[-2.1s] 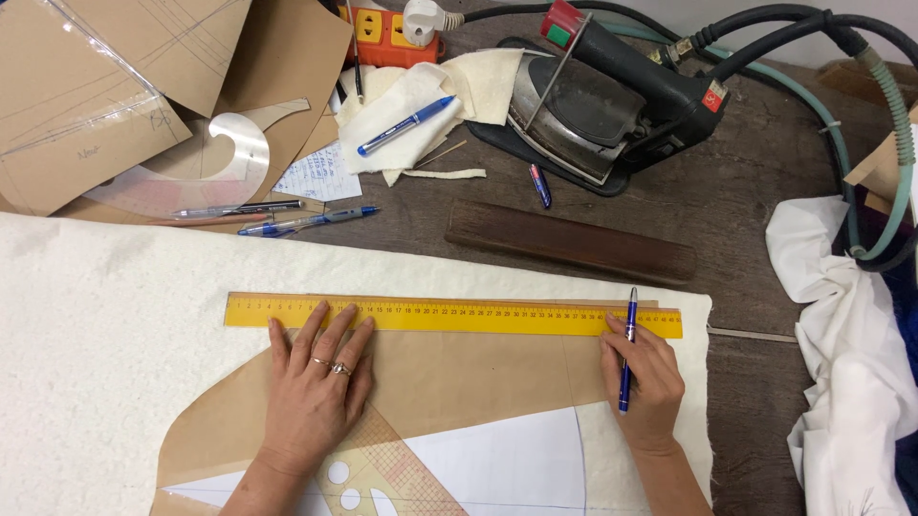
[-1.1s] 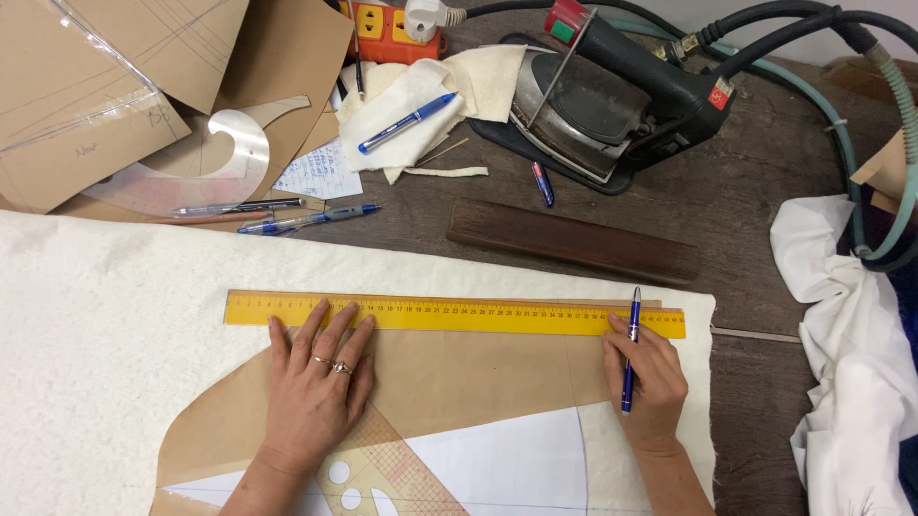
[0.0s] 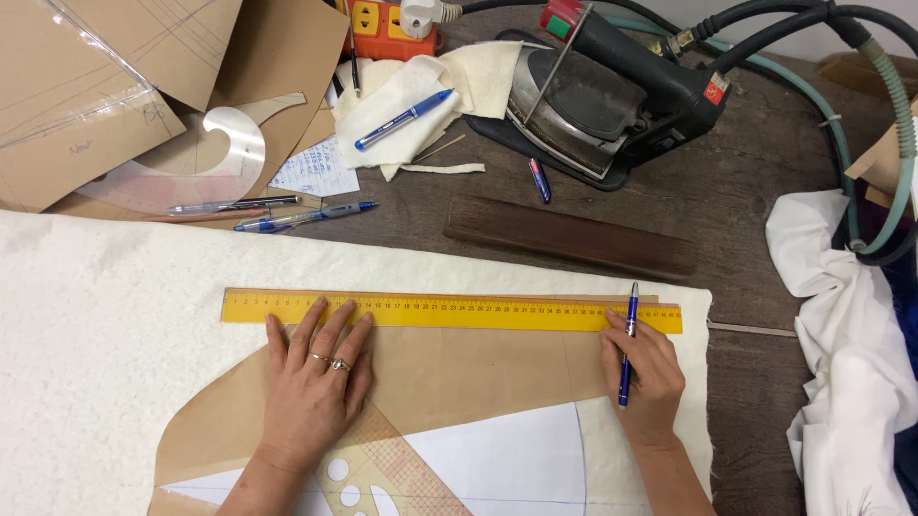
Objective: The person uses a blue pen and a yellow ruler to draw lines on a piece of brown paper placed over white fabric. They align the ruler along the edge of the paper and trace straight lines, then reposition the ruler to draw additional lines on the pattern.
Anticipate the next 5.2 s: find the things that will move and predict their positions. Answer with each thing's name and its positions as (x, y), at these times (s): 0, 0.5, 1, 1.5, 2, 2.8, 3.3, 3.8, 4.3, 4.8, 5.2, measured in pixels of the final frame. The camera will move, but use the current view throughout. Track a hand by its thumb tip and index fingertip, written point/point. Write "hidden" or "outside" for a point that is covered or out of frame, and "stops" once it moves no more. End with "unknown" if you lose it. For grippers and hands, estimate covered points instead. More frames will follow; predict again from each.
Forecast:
dark blue pen with silver tip: (628, 345) (629, 345) (629, 347) (637, 341) (637, 340) (635, 338) (635, 340) (636, 339) (638, 340) (638, 340) (502, 305)
left hand: (366, 355)/(369, 318) (368, 359)/(370, 318) (367, 362)/(369, 321) (369, 359)/(373, 318) (367, 355)/(372, 317) (368, 361)/(373, 316) (368, 358)/(372, 315) (369, 355)/(372, 314) (381, 352)/(370, 307) (444, 392)/(442, 304) (440, 390)/(434, 312)
right hand: (604, 336)/(606, 329) (605, 336)/(607, 330) (606, 340)/(608, 332) (613, 331)/(615, 323) (615, 330)/(617, 323) (609, 333)/(613, 324) (610, 334)/(614, 325) (610, 333)/(615, 324) (614, 332)/(617, 324) (614, 335)/(616, 325) (476, 301)/(460, 278)

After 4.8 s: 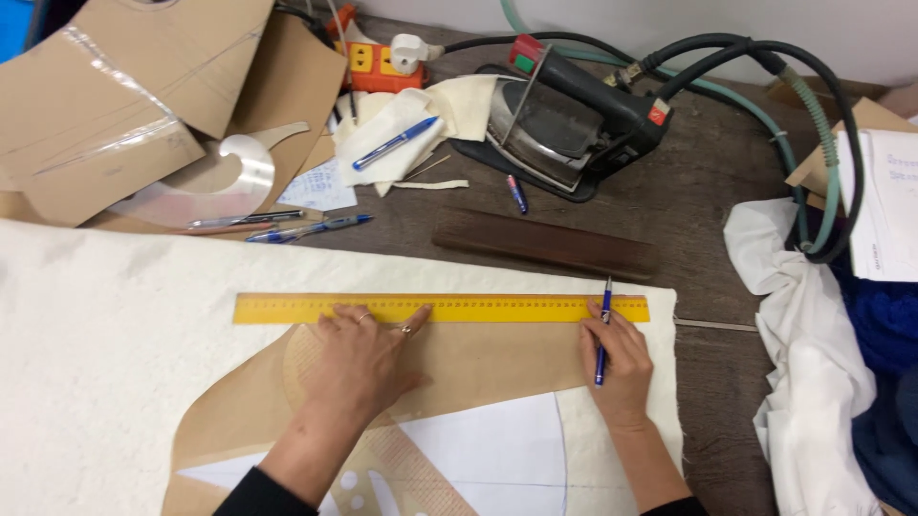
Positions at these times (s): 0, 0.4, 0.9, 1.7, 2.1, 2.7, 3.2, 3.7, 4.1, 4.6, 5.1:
dark blue pen with silver tip: (604, 333) (475, 297) (331, 281) (340, 282) (358, 279) (388, 277) (411, 273) (419, 272) (437, 267) (431, 266) (450, 266)
left hand: (430, 384)/(427, 304) (426, 380)/(420, 311) (426, 378)/(379, 324) (407, 353)/(374, 322) (420, 377)/(369, 323) (420, 389)/(393, 324) (425, 387)/(407, 319) (430, 386)/(417, 316) (428, 382)/(424, 311) (430, 386)/(410, 316) (426, 379)/(427, 309)
right hand: (583, 329)/(583, 320) (452, 294)/(439, 275) (312, 286)/(308, 278) (322, 289)/(315, 283) (344, 284)/(338, 279) (373, 281)/(367, 279) (398, 279)/(394, 274) (405, 278)/(401, 271) (423, 269)/(418, 269) (418, 270)/(413, 269) (438, 269)/(432, 272)

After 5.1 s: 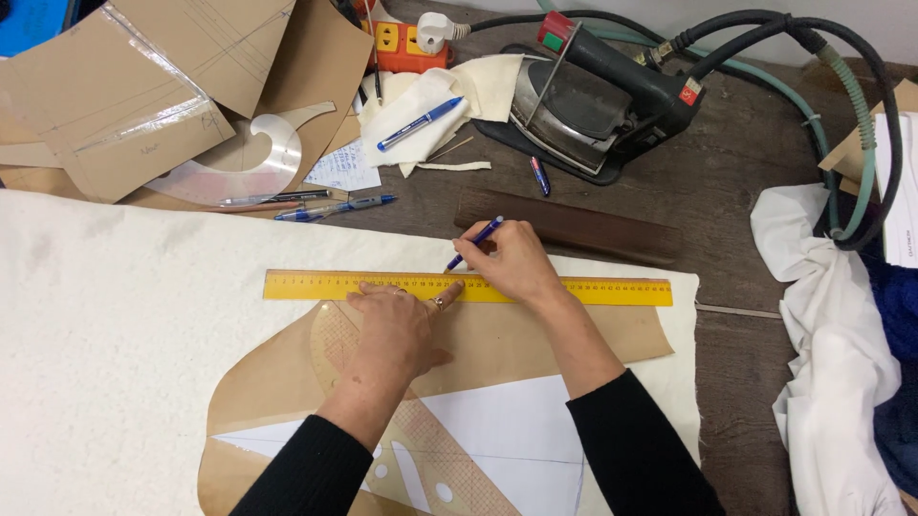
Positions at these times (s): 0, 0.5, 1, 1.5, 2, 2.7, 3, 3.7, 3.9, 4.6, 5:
dark blue pen with silver tip: (475, 244) (493, 246) (513, 243) (546, 244) (689, 319) (624, 361) (623, 361) (631, 354) (678, 283) (536, 257) (541, 253)
left hand: (449, 354)/(451, 287) (449, 357)/(455, 282) (449, 358)/(453, 284) (449, 357)/(455, 283) (448, 353)/(455, 283) (452, 348)/(455, 282) (467, 338)/(460, 285) (564, 361)/(527, 298) (549, 359)/(557, 290) (531, 332)/(496, 306) (532, 326)/(501, 305)
right hand: (463, 246)/(456, 249) (481, 248)/(476, 251) (501, 242)/(494, 247) (534, 248)/(527, 250) (677, 302)/(660, 311) (608, 360)/(587, 310) (606, 357)/(587, 311) (612, 352)/(588, 309) (671, 255)/(648, 261) (521, 258)/(516, 253) (527, 254)/(523, 250)

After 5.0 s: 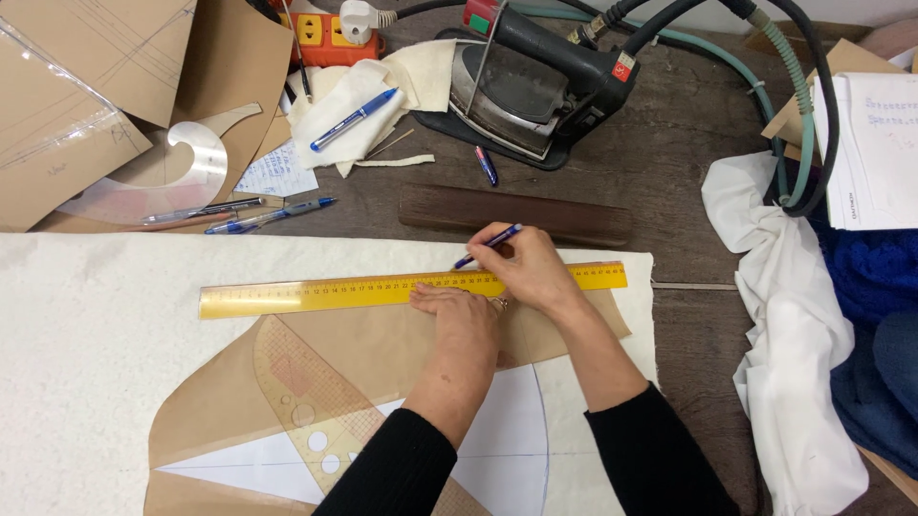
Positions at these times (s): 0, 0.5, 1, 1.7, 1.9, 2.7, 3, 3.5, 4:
dark blue pen with silver tip: (486, 247) (508, 244) (537, 241) (583, 237) (581, 238) (606, 237) (624, 237) (631, 235) (637, 236)
left hand: (486, 322)/(455, 302) (499, 343)/(465, 298) (510, 360)/(513, 281) stops
right hand: (472, 249)/(468, 245) (494, 245)/(487, 242) (525, 243)/(519, 243) (569, 236)/(563, 237) (568, 239)/(562, 238) (590, 238)/(583, 238) (610, 235)/(604, 235) (616, 234)/(609, 233) (622, 237)/(615, 238)

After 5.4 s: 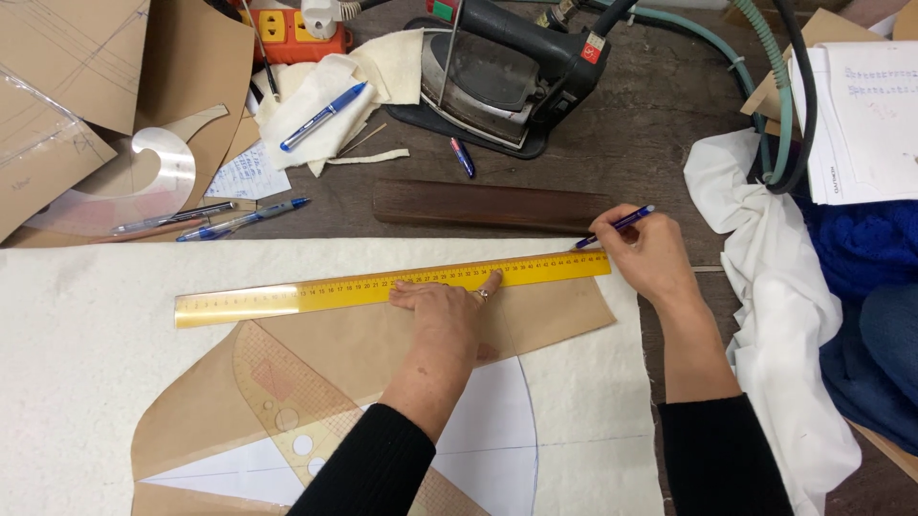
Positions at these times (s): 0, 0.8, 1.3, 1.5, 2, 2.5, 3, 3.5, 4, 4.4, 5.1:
yellow ruler: (402, 287) (405, 280) (410, 279) (412, 280) (411, 304) (396, 319) stops
dark blue pen with silver tip: (614, 226) (623, 326) (654, 406) (652, 409) (634, 418) (564, 309) (576, 271) (552, 252) (545, 255) (545, 256) (566, 284)
left hand: (489, 359)/(494, 276) (286, 309)/(275, 274) (267, 310)/(265, 278) (264, 312)/(262, 291) (271, 336)/(270, 315) (381, 302)/(406, 262) (450, 329)/(476, 288) (473, 310)/(488, 274) (479, 324)/(489, 275) stops
right hand: (602, 226)/(596, 226) (608, 334)/(598, 308) (643, 403)/(630, 381) (643, 408)/(629, 386) (623, 414)/(608, 396) (544, 323)/(534, 295) (578, 275)/(557, 247) (525, 256)/(530, 248) (524, 256)/(522, 254) (523, 256)/(521, 254) (543, 282)/(537, 269)

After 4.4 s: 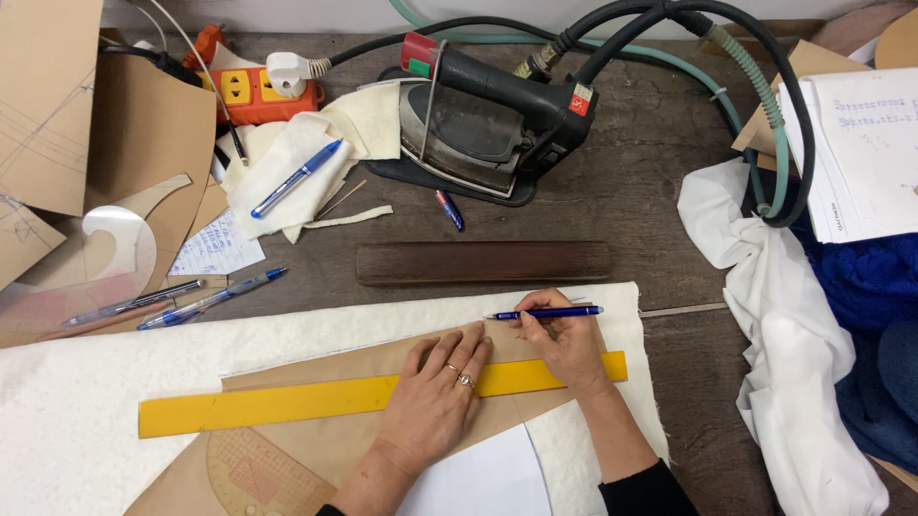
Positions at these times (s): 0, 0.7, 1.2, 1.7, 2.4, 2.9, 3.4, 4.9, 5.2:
dark blue pen with silver tip: (545, 312) (573, 349) (548, 401) (482, 367) (476, 384) outside outside outside outside
left hand: (479, 389)/(488, 339) (476, 391)/(486, 343) (413, 397)/(410, 350) (377, 402)/(369, 352) (315, 454)/(298, 406) outside outside outside outside
right hand: (522, 315)/(520, 312) (548, 348)/(539, 334) (534, 404)/(515, 372) (464, 382)/(454, 348) (456, 400)/(446, 371) outside outside outside outside

